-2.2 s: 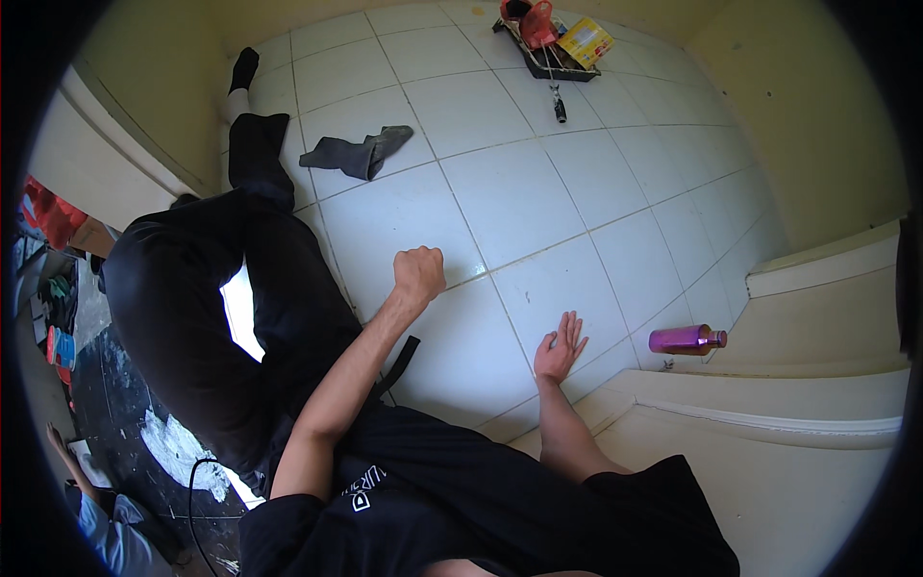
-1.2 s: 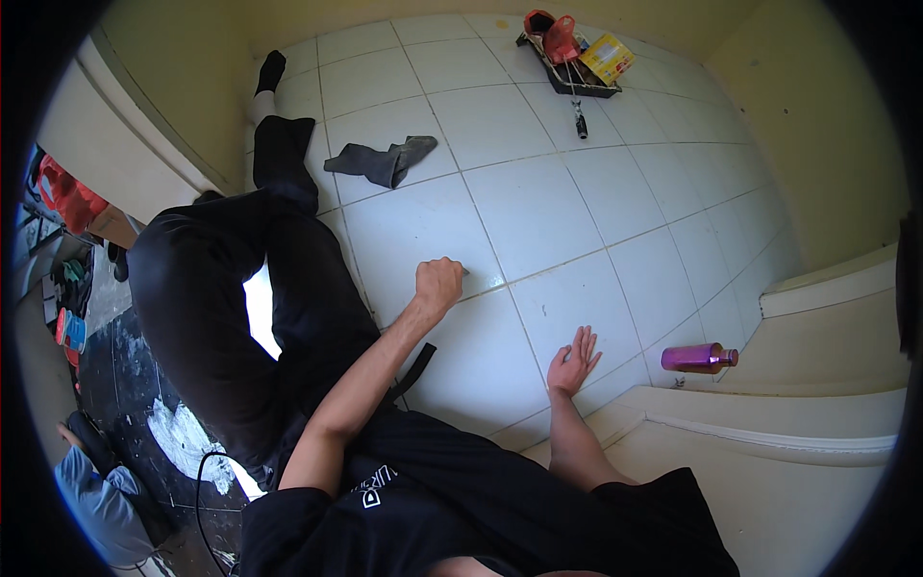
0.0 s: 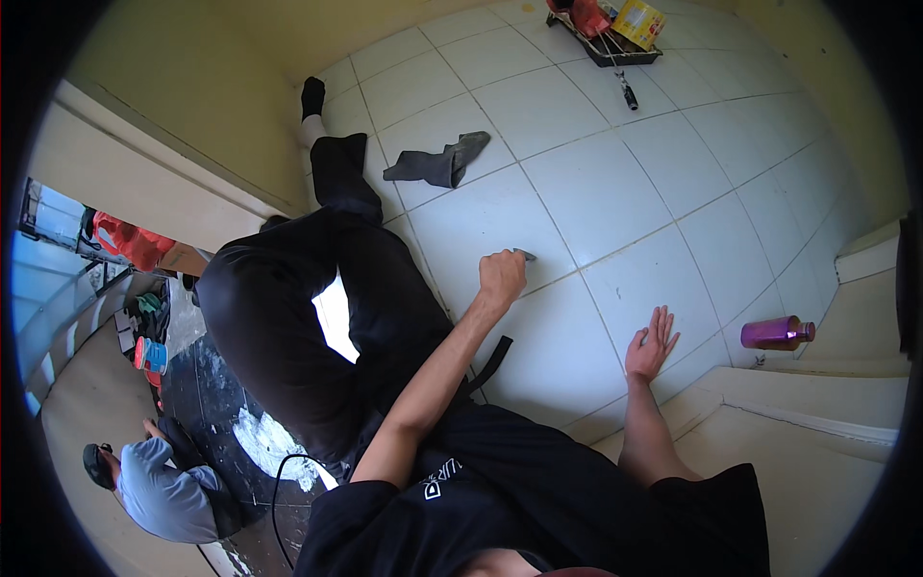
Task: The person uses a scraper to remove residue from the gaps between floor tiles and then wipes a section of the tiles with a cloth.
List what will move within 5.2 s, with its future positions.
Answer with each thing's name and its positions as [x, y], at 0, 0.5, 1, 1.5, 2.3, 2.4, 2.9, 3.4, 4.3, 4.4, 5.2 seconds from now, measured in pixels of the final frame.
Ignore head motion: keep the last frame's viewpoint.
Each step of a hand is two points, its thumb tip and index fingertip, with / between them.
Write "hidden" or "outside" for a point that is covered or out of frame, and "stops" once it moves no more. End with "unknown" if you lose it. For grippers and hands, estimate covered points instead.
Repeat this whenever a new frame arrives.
metal scraper: [524, 257] [510, 239] [492, 237] [492, 234] [491, 228] [499, 234] [501, 218] [519, 219] [582, 214] stops
gray cloth: [437, 164] [437, 164] [437, 164] [437, 164] [437, 164] [437, 164] [437, 164] [437, 164] [437, 164] [437, 164] [463, 195]
left hand: [514, 267]/[514, 268] [500, 252]/[498, 238] [482, 249]/[478, 242] [487, 236]/[478, 247] [480, 240]/[479, 238] [481, 240]/[480, 238] [484, 230]/[482, 234] [494, 242]/[499, 221] [445, 201]/[444, 169] [444, 201]/[442, 167] [465, 222]/[469, 193]

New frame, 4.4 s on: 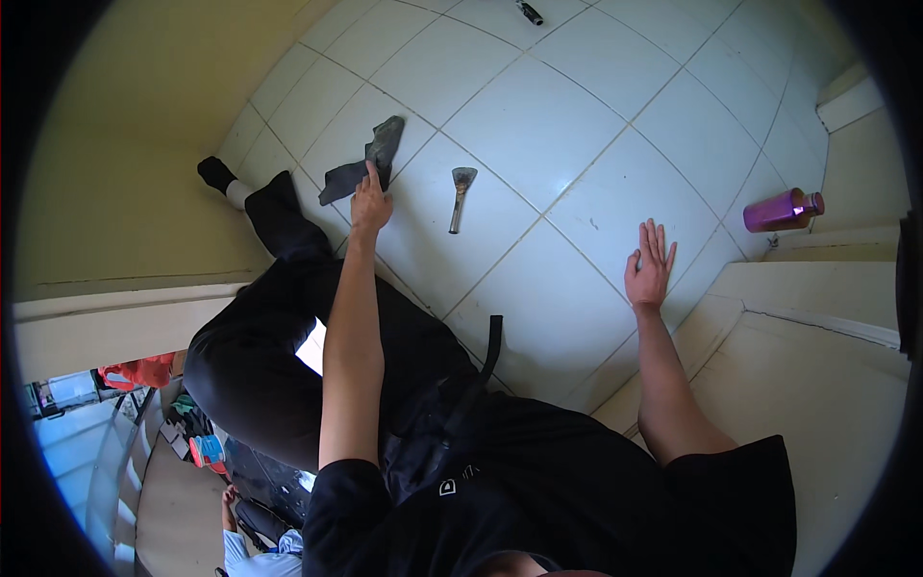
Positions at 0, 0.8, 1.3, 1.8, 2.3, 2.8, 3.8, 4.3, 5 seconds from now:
metal scraper: [460, 196] [460, 196] [460, 196] [460, 196] [460, 196] [460, 196] [460, 196] [467, 153] [520, 205]
gray cloth: [366, 163] [401, 186] [431, 167] [557, 213] [505, 242] [435, 203] [392, 191] [398, 199] [398, 199]
left hand: [388, 198]/[372, 167] [415, 211]/[407, 181] [421, 163]/[412, 146] [542, 238]/[558, 205] [480, 270]/[502, 240] [406, 213]/[430, 198] [415, 177]/[415, 174] [443, 165]/[443, 156] [497, 214]/[500, 197]

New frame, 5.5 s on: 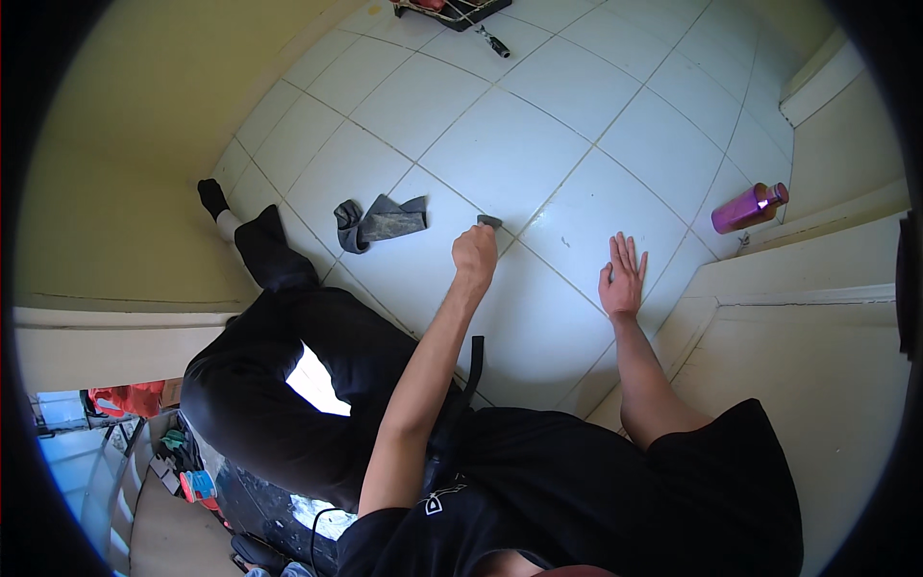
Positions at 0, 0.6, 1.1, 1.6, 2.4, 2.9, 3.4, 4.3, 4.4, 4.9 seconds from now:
metal scraper: [486, 224] [476, 223] [482, 221] [487, 221] [478, 247] [480, 266] [475, 306] [466, 324] stops
left hand: [483, 232]/[481, 242] [475, 229]/[473, 237] [477, 230]/[472, 234] [478, 233]/[478, 233] [483, 238]/[482, 245] [486, 251]/[485, 257] [480, 287]/[477, 292] [482, 300]/[478, 298] stops

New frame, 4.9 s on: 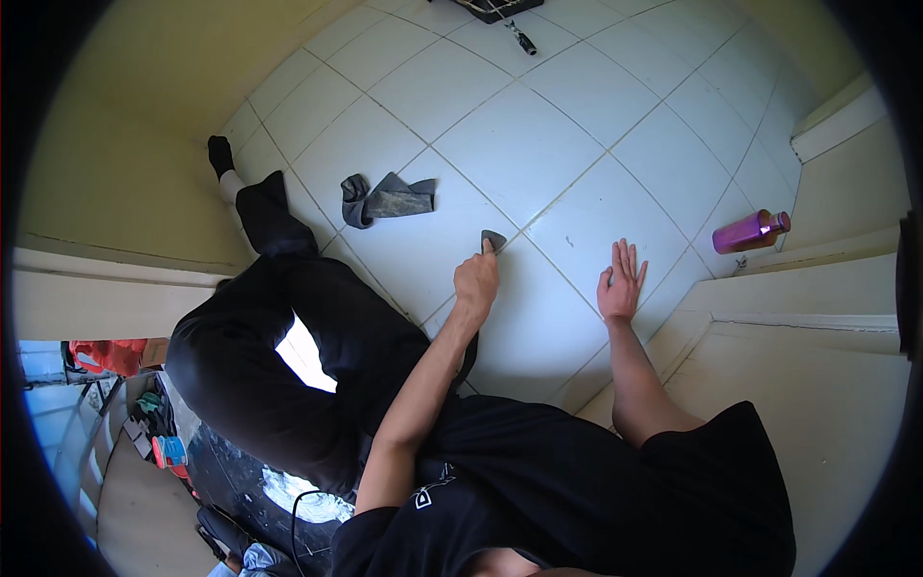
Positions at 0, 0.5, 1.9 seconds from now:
metal scraper: [490, 245] [487, 242] [416, 151]
gray cloth: [387, 199] [387, 199] [416, 191]
left hand: [485, 260]/[482, 257] [479, 256]/[478, 245] [404, 183]/[402, 157]

